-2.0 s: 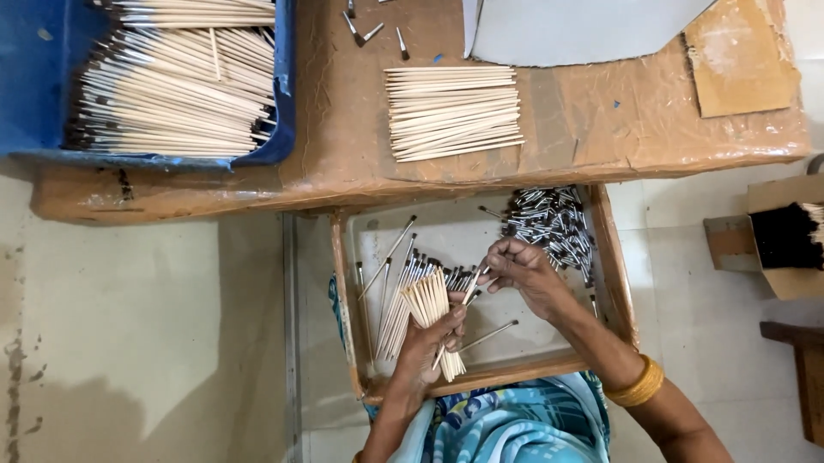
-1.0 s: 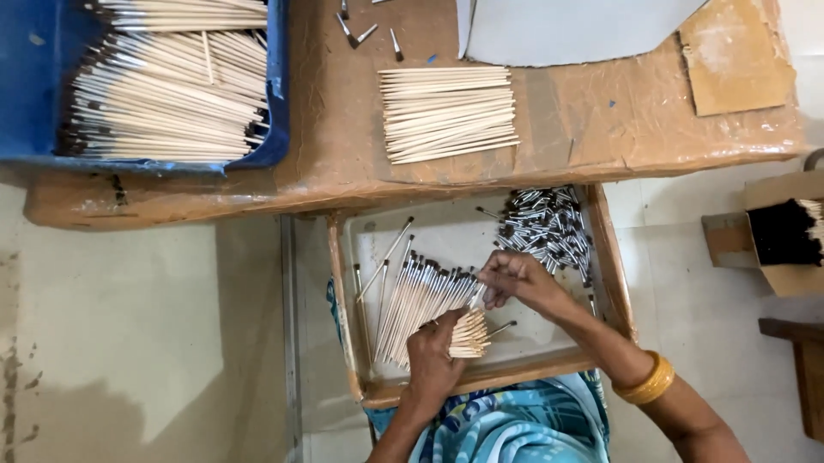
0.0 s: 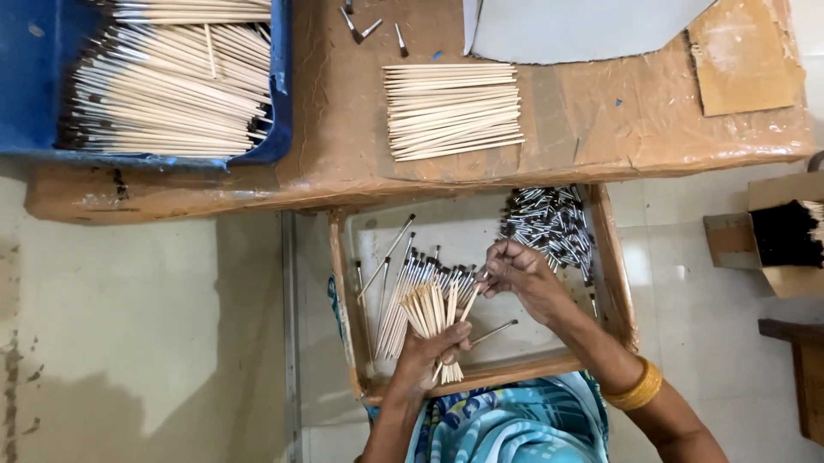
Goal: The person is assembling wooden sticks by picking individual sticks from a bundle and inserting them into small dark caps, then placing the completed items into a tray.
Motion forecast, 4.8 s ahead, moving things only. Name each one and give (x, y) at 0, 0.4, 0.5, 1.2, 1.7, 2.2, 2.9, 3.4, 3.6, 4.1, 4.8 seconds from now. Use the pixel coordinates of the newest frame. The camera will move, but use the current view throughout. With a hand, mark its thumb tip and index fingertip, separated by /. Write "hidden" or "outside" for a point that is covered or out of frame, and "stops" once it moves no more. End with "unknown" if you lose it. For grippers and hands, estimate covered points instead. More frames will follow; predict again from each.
bundle of wooden sticks: (435, 328) (441, 327) (440, 329) (457, 331) (423, 320) (413, 316) (439, 327) (443, 335) (418, 332) (413, 323) (431, 325)
wooden brush stick: (461, 324) (466, 326) (466, 327) (466, 302) (458, 320) (458, 320) hidden hidden hidden hidden hidden
left hand: (462, 325)/(459, 311) (465, 325)/(464, 317) (465, 325)/(464, 316) (452, 344)/(456, 309) (427, 333)/(416, 306) (432, 315)/(435, 312) (461, 322)/(464, 312) (437, 347)/(443, 316) (435, 336)/(429, 317) (434, 323)/(436, 321) (455, 318)/(460, 307)
right hand: (493, 262)/(489, 262) (494, 280)/(494, 283) (499, 272)/(498, 276) (486, 276)/(489, 285) (542, 220)/(532, 212) (540, 215)/(516, 194) (497, 271)/(497, 273) (490, 264)/(496, 265) (509, 239)/(507, 227) (507, 226)/(509, 220) (501, 260)/(492, 258)

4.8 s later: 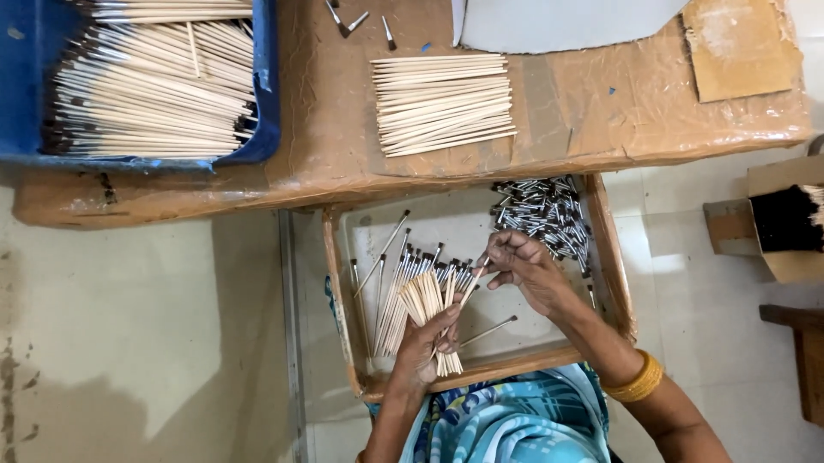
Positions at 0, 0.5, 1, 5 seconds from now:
bundle of wooden sticks: (430, 319) (451, 326) (410, 311) (401, 291)
left hand: (454, 311)/(459, 299) (458, 329)/(460, 309) (436, 314)/(434, 309) (426, 293)/(426, 294)
right hand: (498, 251)/(489, 250) (488, 272)/(486, 270) (516, 253)/(512, 246) unknown

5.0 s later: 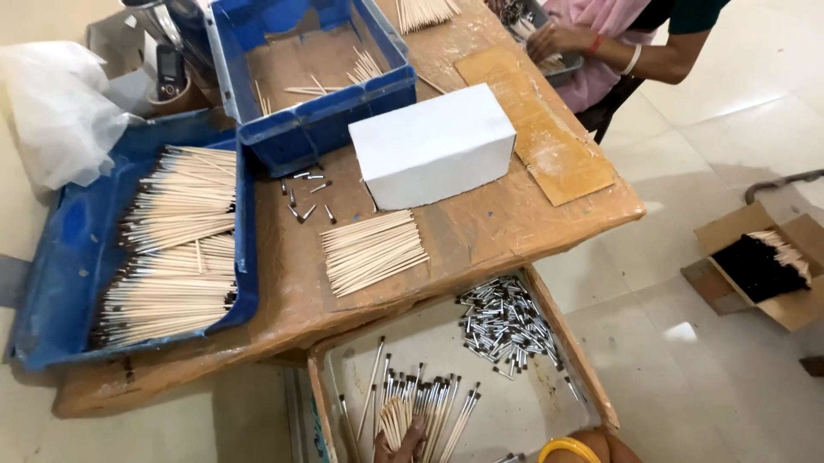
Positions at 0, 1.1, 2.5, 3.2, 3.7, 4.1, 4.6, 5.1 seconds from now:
bundle of wooden sticks: (397, 426) (402, 416) (426, 398) (414, 404) (416, 404) (438, 415) (404, 414) (407, 412)
left hand: (420, 421)/(422, 422) (421, 410)/(426, 411) (444, 399)/(442, 389) (427, 396)/(429, 388) (432, 393)/(439, 386) (442, 406)/(441, 398) (425, 416)/(424, 414) (426, 401)/(422, 391)

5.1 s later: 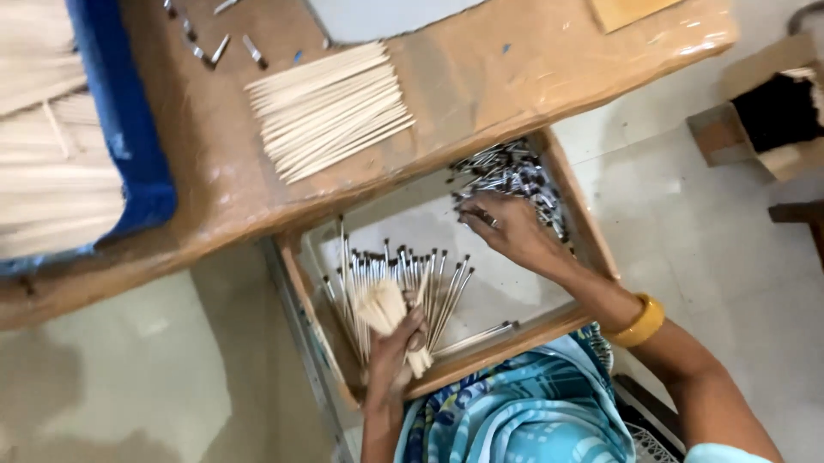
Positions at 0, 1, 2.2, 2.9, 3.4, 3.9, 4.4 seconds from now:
bundle of wooden sticks: (393, 322) (411, 318) (411, 312) (398, 297) (401, 306) (421, 312) (427, 302)
wooden brush stick: (421, 296) (449, 303) hidden hidden hidden hidden hidden
left hand: (414, 311)/(408, 297) (443, 317)/(442, 307) (434, 309)/(441, 294) (415, 306)/(412, 289) (419, 296)/(421, 287) (443, 306)/(446, 305) (453, 300)/(452, 288)
right hand: (468, 219)/(465, 207) (469, 264)/(469, 266) (472, 240)/(470, 243) (496, 206)/(493, 191) (493, 196)/(490, 183) (482, 240)/(470, 249) (492, 238)/(484, 245)

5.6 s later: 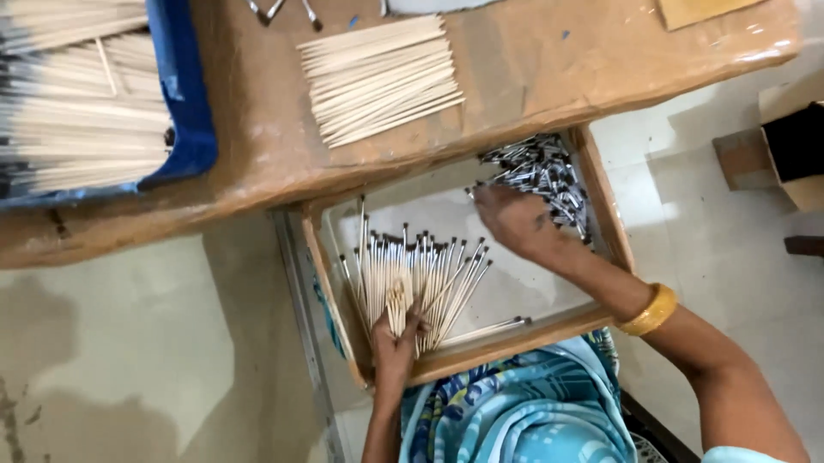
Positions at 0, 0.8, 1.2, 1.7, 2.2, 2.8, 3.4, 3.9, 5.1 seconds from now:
bundle of wooden sticks: (397, 310) (420, 312) (391, 322) (407, 316) (415, 315) (447, 306) (412, 311) (424, 315) (415, 320)
wooden brush stick: hidden hidden hidden hidden hidden hidden (433, 293) (455, 306) hidden
left hand: (415, 314)/(417, 304) (450, 315)/(445, 306) (399, 327)/(381, 304) (428, 309)/(436, 296) (443, 313)/(443, 301) (437, 327)/(447, 297) (434, 302)/(436, 291) (453, 312)/(454, 301) (439, 310)/(447, 296)
right hand: (481, 206)/(483, 201) (470, 269)/(468, 275) (480, 215)/(471, 195) (472, 238)/(468, 243) (464, 253)/(467, 259) (498, 196)/(493, 185) (496, 207)/(496, 196) (480, 253)/(483, 257) (476, 246)/(475, 252)

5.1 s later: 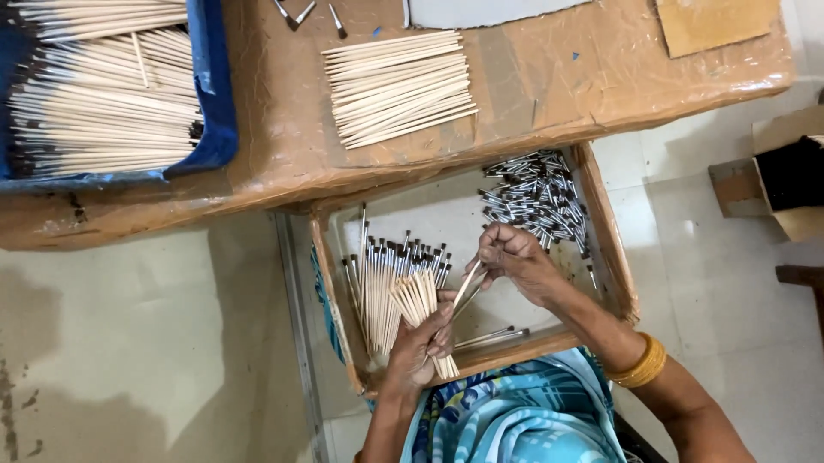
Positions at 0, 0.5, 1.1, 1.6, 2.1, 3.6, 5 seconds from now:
bundle of wooden sticks: (422, 318) (415, 324) (399, 320) (423, 313) (410, 318) (416, 312) (417, 318)
wooden brush stick: (458, 298) (460, 316) (460, 316) (460, 316) (460, 316) hidden hidden
left hand: (447, 309)/(454, 296) (422, 331)/(422, 304) (426, 315)/(420, 294) (456, 314)/(453, 303) (414, 333)/(402, 308) (450, 318)/(446, 310) (450, 315)/(450, 305)
right hand: (486, 248)/(484, 253) (485, 226)/(478, 216) (488, 199)/(490, 191) (481, 260)/(482, 264) (505, 209)/(498, 194) (475, 268)/(478, 270) (469, 268)/(470, 272)

